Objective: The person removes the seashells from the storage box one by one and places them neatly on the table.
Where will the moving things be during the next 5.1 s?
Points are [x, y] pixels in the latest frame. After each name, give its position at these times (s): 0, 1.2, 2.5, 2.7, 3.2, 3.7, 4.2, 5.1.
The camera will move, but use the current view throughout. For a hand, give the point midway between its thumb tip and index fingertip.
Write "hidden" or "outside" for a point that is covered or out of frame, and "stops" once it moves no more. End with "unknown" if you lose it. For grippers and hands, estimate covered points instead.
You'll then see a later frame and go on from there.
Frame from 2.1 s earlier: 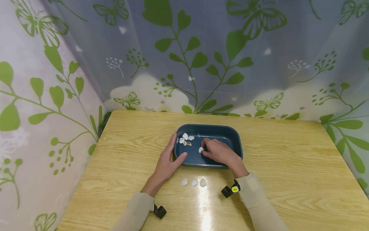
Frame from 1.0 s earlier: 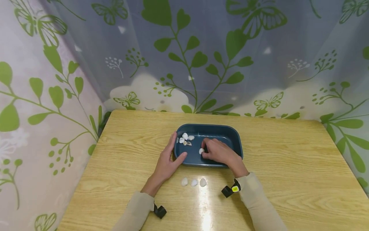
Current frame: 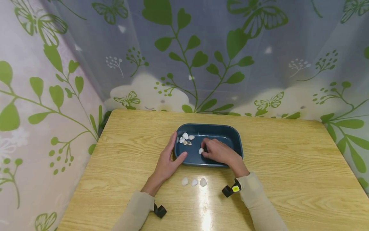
small white seashell: [201, 151] [201, 151] [209, 165] [209, 178] [211, 184] stops
right hand: [201, 149] [201, 149] [208, 163] [209, 175] [211, 179] [209, 177] [203, 152] [191, 139]

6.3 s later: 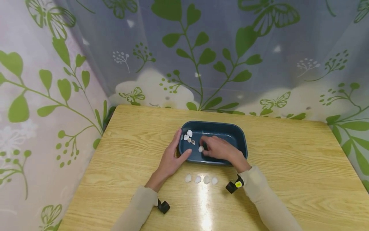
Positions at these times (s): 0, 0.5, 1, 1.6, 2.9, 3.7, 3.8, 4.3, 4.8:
off-white seashell: [201, 149] [202, 150] [203, 151] [195, 180] [188, 190] stops
right hand: [200, 147] [201, 149] [202, 150] [195, 177] [190, 180] [195, 136] [194, 135] [190, 134] [192, 137]

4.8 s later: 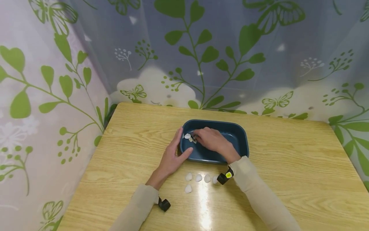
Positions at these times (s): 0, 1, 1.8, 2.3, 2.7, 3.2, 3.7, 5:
rounded white seashell: [194, 136] [205, 148] [207, 148] [208, 149] [207, 149] [207, 149] [207, 154] [200, 189]
right hand: [194, 136] [204, 146] [207, 146] [207, 148] [207, 148] [207, 148] [207, 153] [202, 185]

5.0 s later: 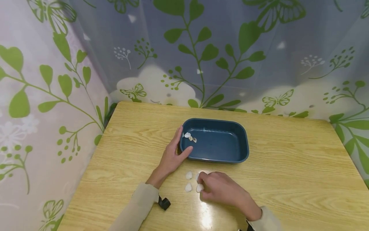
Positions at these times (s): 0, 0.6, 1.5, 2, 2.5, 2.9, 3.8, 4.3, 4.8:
white seashell: [187, 135] [187, 135] [187, 135] [187, 135] [187, 135] [187, 137] [195, 151] [199, 151] [204, 148]
right hand: [202, 184] [203, 176] [205, 144] [199, 136] [190, 136] [189, 139] [195, 149] [197, 149] [201, 146]

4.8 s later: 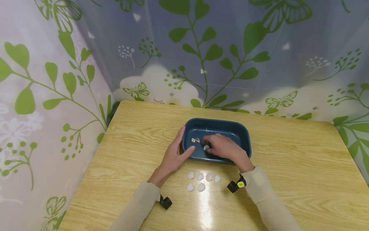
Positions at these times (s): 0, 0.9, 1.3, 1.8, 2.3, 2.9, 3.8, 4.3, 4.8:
white seashell: [206, 148] [206, 147] [207, 148] [210, 147] [213, 155] [211, 179] [211, 189] stops
right hand: [203, 146] [206, 145] [206, 147] [210, 146] [213, 154] [211, 176] [210, 182] [210, 154] [199, 142]

